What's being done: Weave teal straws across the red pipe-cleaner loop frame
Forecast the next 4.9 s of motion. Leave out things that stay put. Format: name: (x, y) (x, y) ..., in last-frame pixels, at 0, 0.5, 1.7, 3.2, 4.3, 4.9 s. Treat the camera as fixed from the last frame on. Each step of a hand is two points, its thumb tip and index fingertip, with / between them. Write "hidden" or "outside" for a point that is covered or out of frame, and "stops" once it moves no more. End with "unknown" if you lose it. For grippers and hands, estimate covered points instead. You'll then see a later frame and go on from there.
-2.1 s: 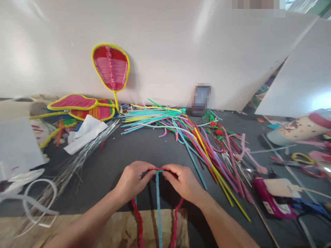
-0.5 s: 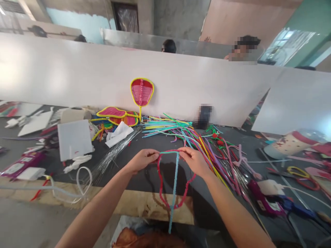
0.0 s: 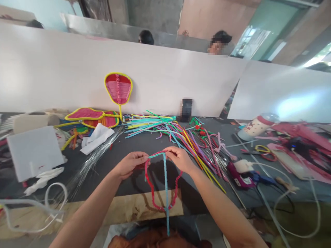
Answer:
red pipe-cleaner loop frame with blue stem and teal strand: (166, 184) (157, 172) (158, 174) (158, 187) (162, 186) (163, 186)
left hand: (149, 157)/(149, 161) (142, 151)/(141, 153) (145, 151)/(144, 149) (154, 158)/(156, 157) (151, 159)/(153, 164) (153, 159)/(154, 165)
right hand: (166, 152)/(162, 152) (175, 141)/(172, 138) (247, 136)/(245, 131) (160, 160)/(157, 158) (162, 158)/(160, 161) (162, 158)/(159, 160)

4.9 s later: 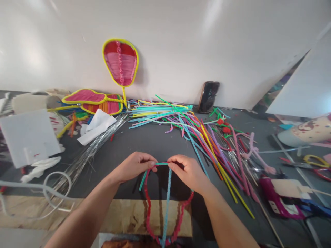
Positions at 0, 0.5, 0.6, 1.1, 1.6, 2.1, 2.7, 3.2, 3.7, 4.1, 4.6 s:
red pipe-cleaner loop frame with blue stem and teal strand: (168, 203) (169, 204) (168, 204) (168, 206) (163, 206) (161, 205) (158, 205) (155, 201) (157, 203) (159, 205) (162, 204)
right hand: (170, 163)/(166, 164) (171, 165)/(167, 167) (171, 165)/(167, 167) (170, 166)/(167, 168) (166, 168)/(162, 168) (167, 168)/(160, 167) (173, 162)/(166, 163) (168, 168)/(164, 168) (166, 168)/(161, 166) stops

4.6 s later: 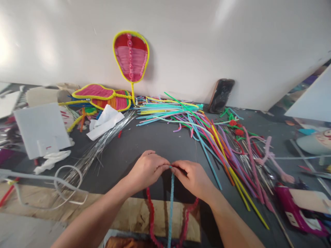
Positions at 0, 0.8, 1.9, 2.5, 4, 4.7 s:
red pipe-cleaner loop frame with blue stem and teal strand: (171, 206) (177, 207) (183, 207) (183, 208) (182, 208) (179, 207)
left hand: (167, 164)/(170, 168) (166, 170)/(163, 171) (169, 165)/(167, 171) (172, 170)/(168, 170) (169, 174)/(169, 177) (166, 170)/(163, 172)
right hand: (173, 168)/(170, 168) (176, 168)/(172, 167) (179, 168)/(175, 171) (179, 167)/(175, 170) (177, 170)/(172, 173) (211, 118)/(213, 108)

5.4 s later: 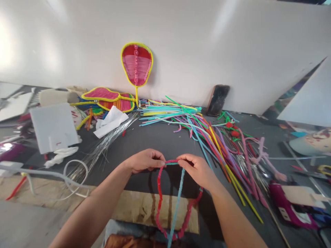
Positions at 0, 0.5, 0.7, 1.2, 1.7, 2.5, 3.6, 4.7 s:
red pipe-cleaner loop frame with blue stem and teal strand: (178, 199) (179, 197) (179, 196) (177, 195) (177, 194) (178, 194) (171, 197) (171, 197)
left hand: (167, 164)/(164, 167) (170, 162)/(169, 167) (170, 162)/(169, 167) (169, 161)/(168, 166) (170, 161)/(168, 166) (168, 161)/(165, 167) (171, 163)/(171, 162) (171, 162)/(172, 164)

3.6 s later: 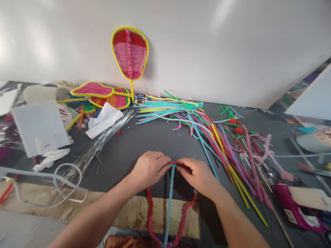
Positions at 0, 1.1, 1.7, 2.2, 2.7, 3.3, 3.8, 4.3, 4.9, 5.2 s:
red pipe-cleaner loop frame with blue stem and teal strand: (170, 203) (169, 203) (169, 203) (170, 198) (173, 193) (169, 200) (169, 202) (171, 206) (179, 206) (179, 205)
left hand: (169, 165)/(170, 163) (170, 164)/(171, 166) (170, 163)/(171, 166) (173, 163)/(173, 161) (174, 162)/(172, 159) (168, 159)/(170, 162) (168, 161)/(170, 163) (172, 164)/(174, 167) (165, 163)/(165, 172) (166, 166)/(162, 171)
right hand: (179, 167)/(173, 165) (175, 166)/(173, 166) (174, 167)/(172, 166) (173, 164)/(172, 163) (175, 163)/(173, 161) (196, 155)/(186, 157) (196, 173)/(188, 169) (179, 167)/(174, 166) (184, 165)/(181, 167) (184, 165)/(181, 167)

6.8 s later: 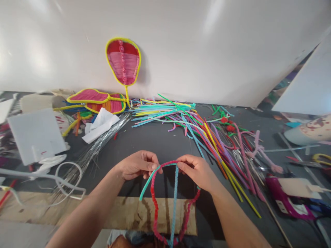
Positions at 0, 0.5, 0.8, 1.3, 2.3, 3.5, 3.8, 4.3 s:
red pipe-cleaner loop frame with blue stem and teal strand: (175, 200) (175, 200) (175, 199) (174, 198) (171, 187) (181, 192) stops
left hand: (159, 167)/(155, 168) (163, 170)/(164, 168) (163, 169)/(161, 169) (160, 167)/(160, 169) (159, 157)/(159, 158) (164, 160)/(165, 161) stops
right hand: (178, 163)/(175, 165) (178, 163)/(175, 165) (178, 162)/(175, 165) (180, 159)/(174, 158) (199, 145)/(189, 146) (165, 165)/(161, 167) (163, 164)/(160, 168) (184, 149)/(177, 149)

